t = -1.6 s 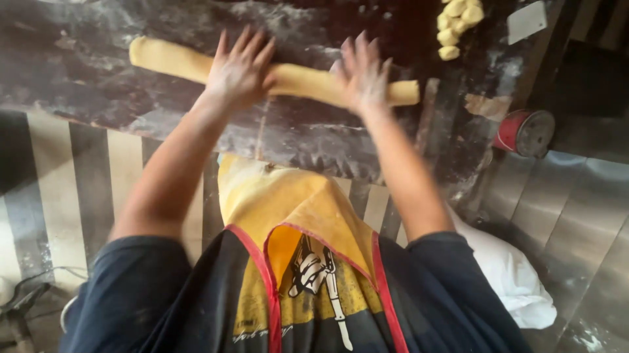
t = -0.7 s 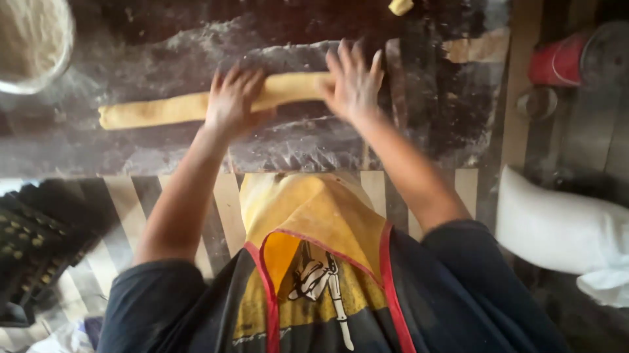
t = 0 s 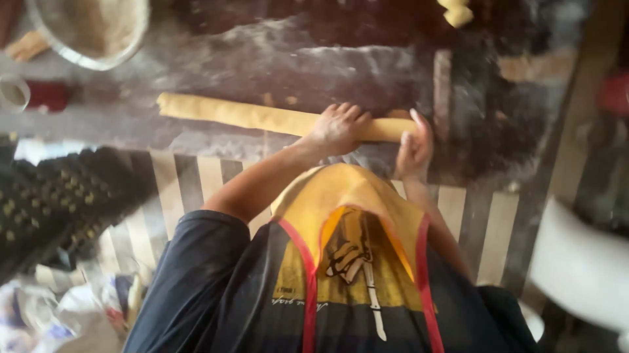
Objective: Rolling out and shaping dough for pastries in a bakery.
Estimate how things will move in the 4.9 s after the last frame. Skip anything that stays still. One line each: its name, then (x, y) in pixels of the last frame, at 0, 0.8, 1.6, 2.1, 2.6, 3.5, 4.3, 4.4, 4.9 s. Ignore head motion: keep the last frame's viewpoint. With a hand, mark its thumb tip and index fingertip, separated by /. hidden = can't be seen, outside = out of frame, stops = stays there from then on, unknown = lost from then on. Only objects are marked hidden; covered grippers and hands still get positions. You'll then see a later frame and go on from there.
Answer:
long pale dough log: (290, 122) (262, 128) (237, 126) (233, 142) (202, 163) (183, 149) stops
left hand: (358, 145)/(369, 116) (183, 136)/(170, 109) (123, 108)/(105, 89) (158, 99)/(141, 68) (152, 110)/(130, 80) (188, 256)/(192, 259) (102, 243)/(107, 245) (98, 239)/(104, 241) outside
right hand: (406, 131)/(413, 113) (380, 131)/(386, 122) (173, 149)/(159, 106) (182, 155)/(180, 119) (199, 166)/(191, 133) (230, 147)/(242, 134) (33, 159)/(33, 151) (9, 157)/(8, 153) outside

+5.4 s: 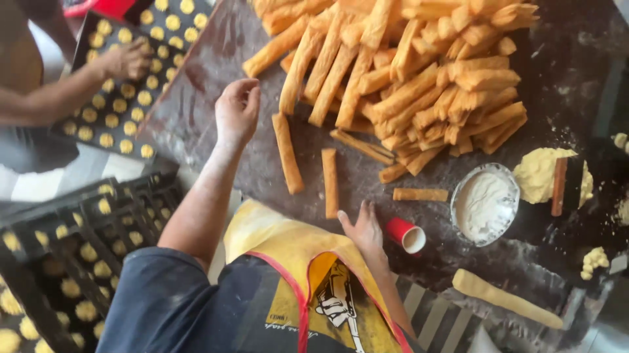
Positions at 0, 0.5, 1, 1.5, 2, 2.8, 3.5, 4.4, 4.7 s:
wide golden pastry stick: (313, 20) outside outside outside (240, 17) stops
flat golden pastry stick: (378, 18) (378, 18) (378, 18) (378, 18) (378, 18) (417, 45) (368, 43) stops
left hand: (258, 89)/(255, 83) outside (278, 25)/(268, 9) (270, 38)/(258, 6) (368, 66)/(380, 5) (412, 98)/(418, 48) (335, 72)/(347, 17) (269, 84)/(267, 53) (308, 82)/(314, 67)
right hand: (341, 215)/(367, 201) (336, 211)/(360, 201) (331, 213)/(356, 205) (333, 212)/(358, 204) (335, 209)/(355, 199) (335, 207)/(357, 195) (336, 207)/(356, 194) (333, 173)/(345, 155) (324, 136)/(321, 113)

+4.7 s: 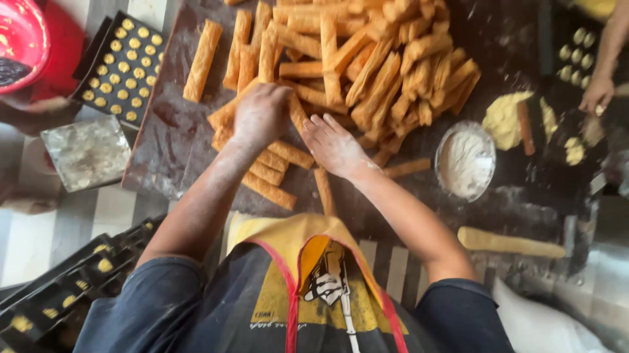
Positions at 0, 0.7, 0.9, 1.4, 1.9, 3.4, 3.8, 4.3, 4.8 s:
slender golden pastry stick: hidden hidden hidden hidden hidden (298, 96) (304, 92) (311, 87) (339, 89)
long curved golden pastry stick: hidden (382, 83) (390, 81) (412, 83) stops
flat golden pastry stick: (330, 59) (345, 55) (354, 55) (369, 61) (369, 61) hidden hidden hidden hidden
left hand: (287, 101)/(289, 85) (293, 86)/(297, 71) (287, 78)/(295, 62) (279, 68)/(290, 53) (285, 67)/(287, 44) (348, 86)/(350, 93) (339, 59)/(343, 46) (360, 46)/(348, 37) (305, 96)/(319, 102)
right hand: (314, 144)/(304, 123) (362, 124)/(336, 103) (381, 118)/(352, 106) (392, 122)/(385, 101) (376, 128)/(375, 108) (351, 209)/(356, 194) (354, 214)/(359, 199) (355, 217)/(361, 202) (353, 203)/(357, 187)

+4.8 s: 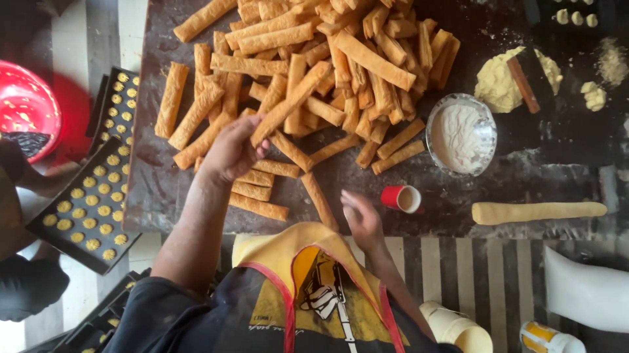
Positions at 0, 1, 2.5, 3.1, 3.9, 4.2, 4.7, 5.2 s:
slender golden pastry stick: (291, 103) (347, 235) (427, 317) (400, 296) (508, 263) (526, 255) (499, 231) (480, 202)
left hand: (255, 118)/(271, 120) (315, 247)/(312, 230) (409, 324)/(407, 309) (398, 321)/(392, 300) (547, 284)/(549, 264) (550, 270)/(548, 250) (532, 255)/(525, 226) (504, 218)/(499, 194)
right hand: (346, 209)/(347, 192) (394, 248)/(402, 217) (462, 335)/(466, 319) (435, 308)/(430, 293) (523, 271)/(509, 266) (546, 280)/(541, 264) (520, 255)/(513, 238) (499, 231)/(492, 217)

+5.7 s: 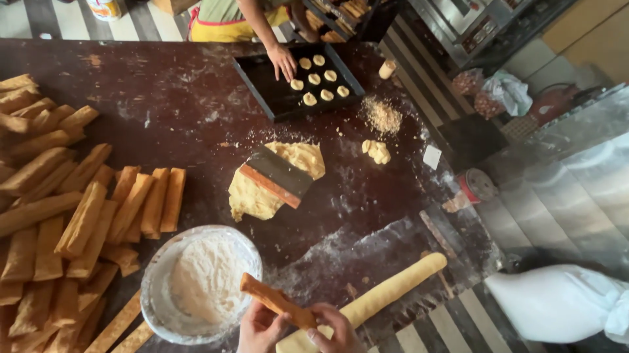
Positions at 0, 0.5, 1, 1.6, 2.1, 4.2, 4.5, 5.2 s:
slender golden pastry stick: (278, 301) (307, 317) (388, 331) outside outside hidden outside outside
layered golden pastry stick: hidden hidden hidden hidden hidden (147, 136) (173, 180) (189, 239)
left hand: (286, 318)/(281, 295) (334, 344)/(322, 310) (414, 351)/(391, 314) outside/(348, 339) outside unknown
right hand: (310, 331)/(309, 313) (339, 338)/(335, 316) (404, 345)/(397, 327) outside/(389, 347) outside (170, 124)/(177, 104) (207, 172)/(219, 141) (232, 216)/(233, 208)

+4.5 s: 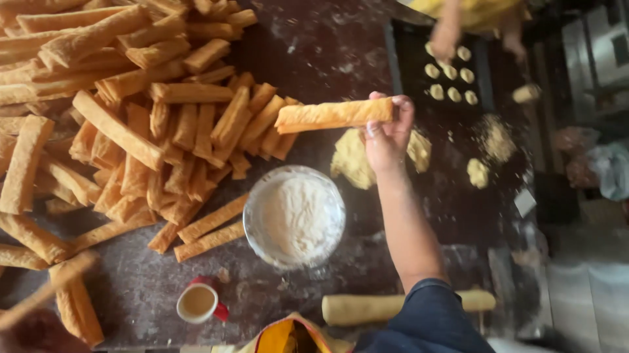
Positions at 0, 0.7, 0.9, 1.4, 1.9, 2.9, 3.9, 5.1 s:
slender golden pastry stick: (44, 292) (57, 288) (63, 296) (119, 295) (122, 299) (97, 221) (83, 237) (83, 237)
layered golden pastry stick: (334, 115) (326, 174) (320, 183) (309, 191) (299, 155) (306, 229) (193, 330) outside
left hand: outside (12, 334)/outside (23, 346)/(7, 346) outside/(50, 352) outside (49, 270)/(47, 267) outside/(129, 343) outside
right hand: (372, 123)/(395, 99) (379, 175)/(377, 166) (370, 188)/(361, 182) (357, 199)/(352, 189) (344, 174)/(336, 174) (354, 244)/(354, 234) (247, 309)/(239, 280) (144, 168)/(126, 163)

